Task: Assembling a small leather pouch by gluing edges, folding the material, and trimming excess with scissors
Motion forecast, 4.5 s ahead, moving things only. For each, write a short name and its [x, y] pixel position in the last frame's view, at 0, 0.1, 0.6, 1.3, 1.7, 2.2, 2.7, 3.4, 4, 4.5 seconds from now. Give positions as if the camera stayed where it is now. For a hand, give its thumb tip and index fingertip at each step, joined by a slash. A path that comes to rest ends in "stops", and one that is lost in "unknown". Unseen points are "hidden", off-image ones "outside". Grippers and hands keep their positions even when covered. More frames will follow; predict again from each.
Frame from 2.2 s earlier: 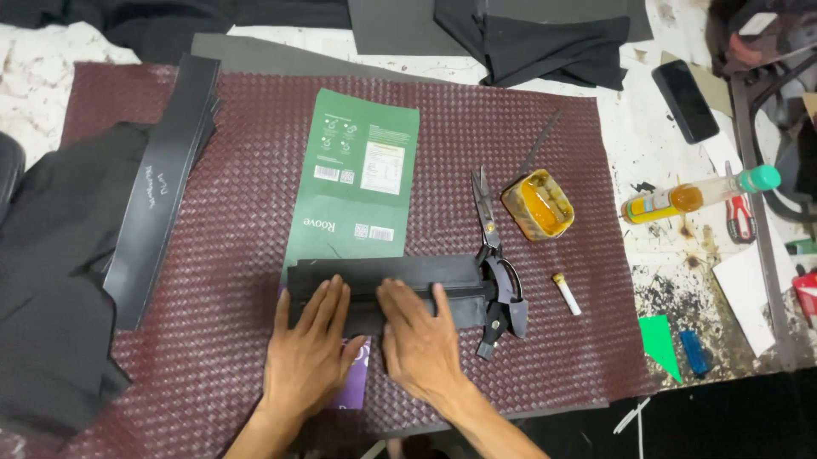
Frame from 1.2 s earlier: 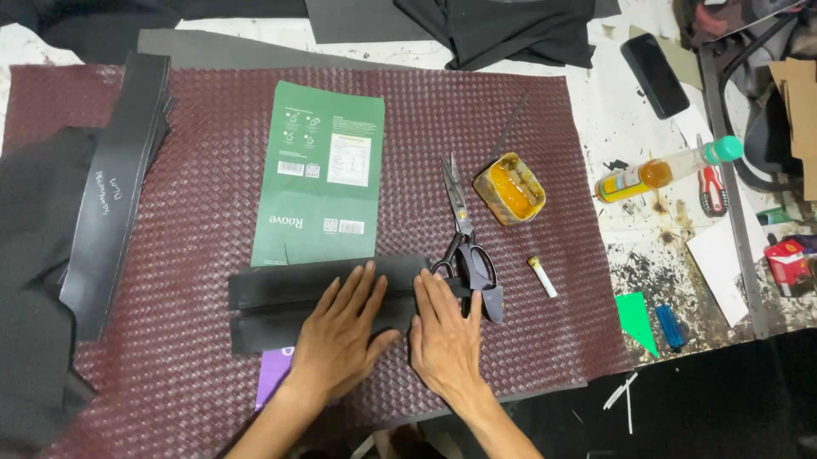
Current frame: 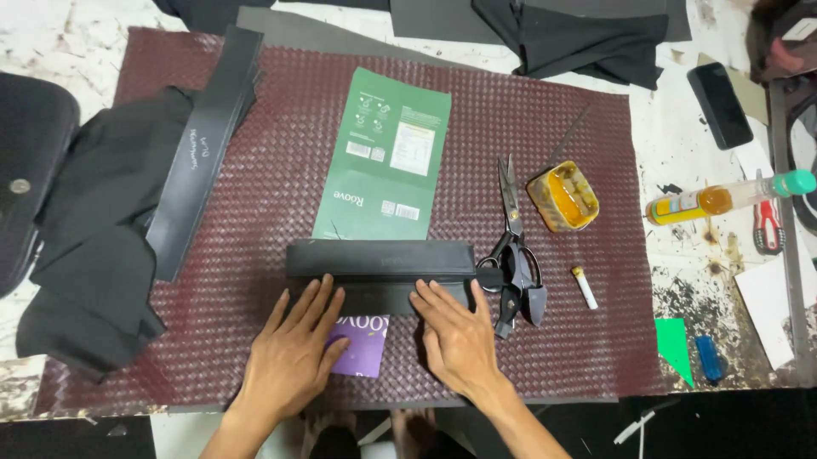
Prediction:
left hand: [344, 340]/[336, 289] [318, 325]/[315, 292] [310, 291]/[275, 240] [302, 260]/[286, 236] [287, 288]/[280, 263] [304, 302]/[291, 269] [301, 257]/[290, 246] [320, 257]/[301, 240] [286, 254]/[288, 276] [377, 298]/[368, 250]
right hand: [432, 331]/[414, 298] [437, 305]/[427, 273] [436, 288]/[430, 258] [438, 286]/[432, 257] [437, 285]/[430, 256] [438, 287]/[430, 258] [436, 287]/[429, 259] [437, 286]/[446, 256] [425, 299]/[455, 256] [438, 292]/[450, 252]

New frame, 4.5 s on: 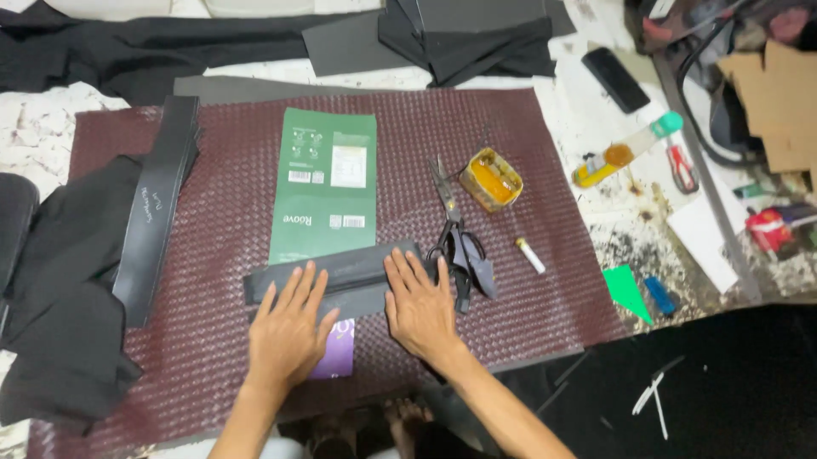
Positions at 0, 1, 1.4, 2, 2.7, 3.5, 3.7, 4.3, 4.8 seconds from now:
black leather zipper panel: [334, 288] [338, 295] [340, 308] [343, 309] [372, 289] [364, 294] [338, 287] [342, 311] [341, 327]
left hand: [335, 311]/[319, 271] [296, 316]/[278, 286] [277, 323]/[241, 279] [150, 214]/[221, 196] [352, 320]/[346, 287] [363, 334]/[349, 289] [353, 323]/[345, 303] [294, 301]/[327, 284] [367, 327]/[345, 290]
right hand: [387, 295]/[389, 258] [395, 290]/[399, 263] [409, 278]/[428, 240] [391, 338]/[393, 337] [401, 316]/[391, 292] [396, 319]/[395, 327] [388, 336]/[385, 288] [382, 334]/[371, 311] [383, 373]/[391, 357]

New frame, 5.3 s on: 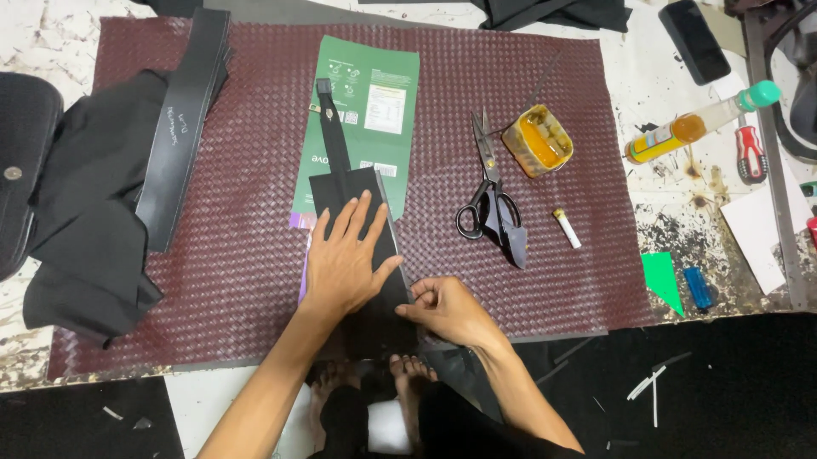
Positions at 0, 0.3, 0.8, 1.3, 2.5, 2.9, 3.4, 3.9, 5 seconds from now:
black leather zipper panel: [361, 263] [363, 246] [361, 243] [358, 244] [355, 249] [363, 252] [394, 266] [441, 345] [435, 353]
left hand: [400, 257]/[382, 207] [375, 226]/[370, 196] [398, 281]/[386, 225] [373, 260]/[365, 219] [355, 349]/[362, 283] [362, 348]/[368, 321] [380, 352]/[364, 326] [410, 331]/[418, 318] [412, 348]/[417, 341]
right hand: [404, 315]/[410, 309] [450, 287]/[453, 276] [396, 356]/[404, 300] [378, 340]/[384, 284] [387, 352]/[398, 286] [405, 350]/[398, 285] [416, 305]/[412, 285] [481, 364]/[456, 350] [450, 327]/[458, 322]

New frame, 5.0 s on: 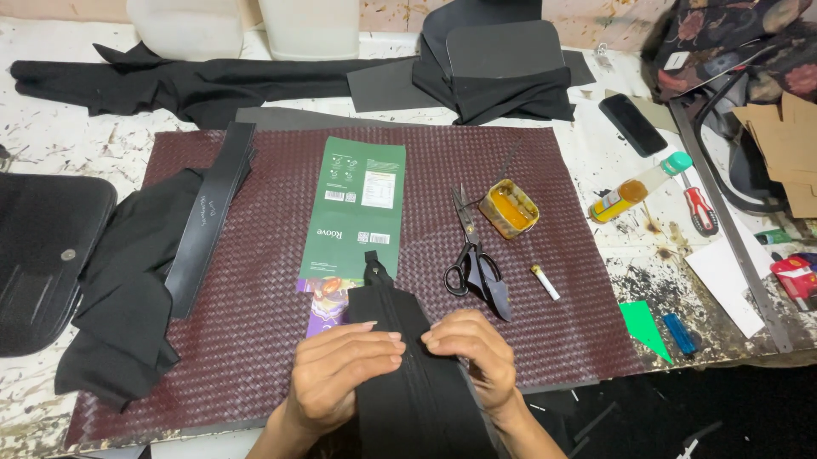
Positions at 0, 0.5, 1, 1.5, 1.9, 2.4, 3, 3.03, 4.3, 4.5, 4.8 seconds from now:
black leather zipper panel: [414, 376] [411, 372] [441, 367] [405, 295] [386, 293] [375, 293] [340, 298] [336, 298] [366, 321] [363, 297] [336, 293]
left hand: [391, 368]/[396, 364] [389, 354]/[393, 352] [368, 357]/[394, 332] [399, 355]/[400, 324] [389, 342]/[386, 316] [385, 343]/[378, 307] [324, 298]/[306, 271] [322, 296]/[305, 271] [362, 316]/[361, 310] [368, 320]/[362, 293] [339, 322]/[331, 275]
right hand: [427, 356]/[432, 350] [426, 362]/[420, 364] [419, 350]/[415, 343] [415, 330]/[412, 310] [404, 352]/[401, 337] [401, 364]/[392, 346] [401, 366]/[414, 370] [402, 367]/[413, 369] [394, 368]/[400, 366] [392, 368]/[397, 363] [395, 351]/[403, 347]

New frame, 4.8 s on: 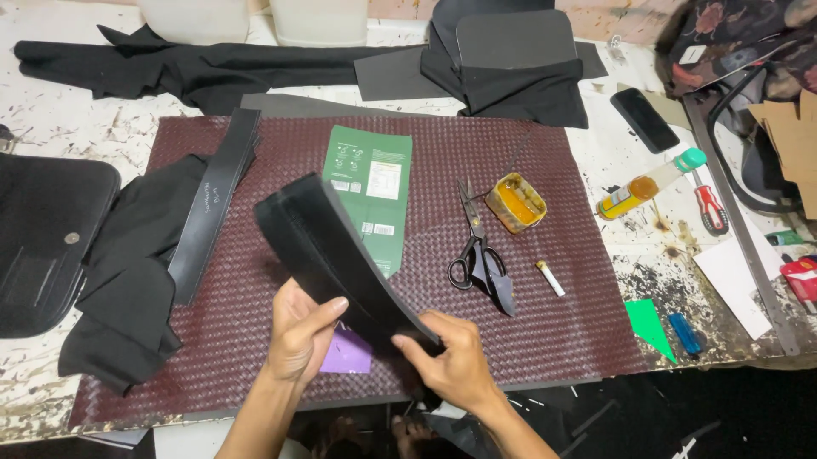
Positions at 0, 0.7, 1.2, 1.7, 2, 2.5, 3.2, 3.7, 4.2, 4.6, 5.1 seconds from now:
black leather zipper panel: [342, 280] [318, 359] [352, 368] [369, 287] [344, 250] [343, 258] [341, 254] [342, 255] [340, 266] stops
left hand: [345, 310]/[338, 262] [273, 328]/[296, 327] [353, 334]/[338, 343] [373, 299]/[367, 277] [364, 256]/[311, 235] [369, 296]/[362, 259] [399, 289]/[384, 252] [394, 291]/[379, 247] [372, 297]/[348, 256] [358, 298]/[338, 256] [336, 299]/[304, 259]
right hand: [401, 341]/[409, 337] [417, 337]/[416, 327] [410, 350]/[410, 338] [410, 354]/[405, 318] [397, 290]/[407, 260] [397, 261]/[417, 222] [396, 272]/[397, 248] [395, 276]/[398, 246] [383, 287]/[377, 257] [366, 288]/[359, 248] [353, 283]/[345, 248]

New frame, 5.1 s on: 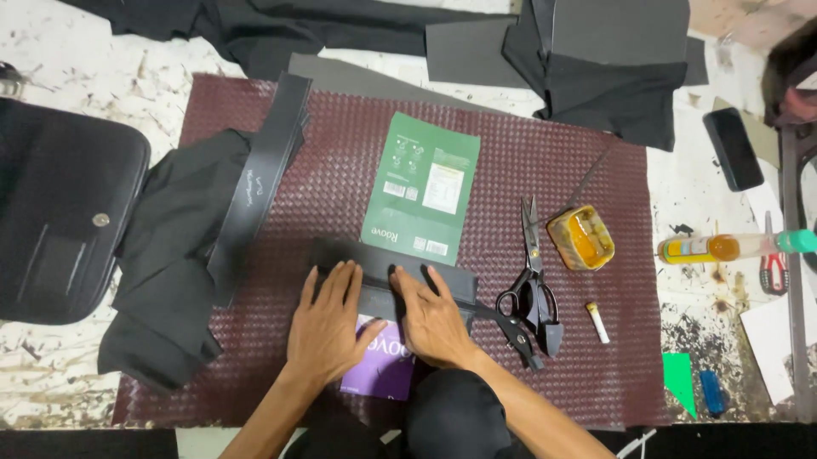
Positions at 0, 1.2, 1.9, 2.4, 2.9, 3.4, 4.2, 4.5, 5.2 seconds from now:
left hand: [384, 321]/[352, 268] [361, 313]/[332, 256] [387, 325]/[352, 258] [407, 342]/[378, 264] [422, 350]/[390, 281] [434, 351]/[422, 279] [450, 358]/[457, 279] [452, 351]/[440, 276] [417, 341]/[394, 281]
right hand: [405, 308]/[402, 269] [370, 292]/[352, 256] [391, 290]/[371, 252] [419, 293]/[405, 249] [432, 313]/[428, 273] [461, 305]/[443, 271] [490, 309]/[481, 268] [485, 309]/[476, 270] [447, 306]/[431, 275]

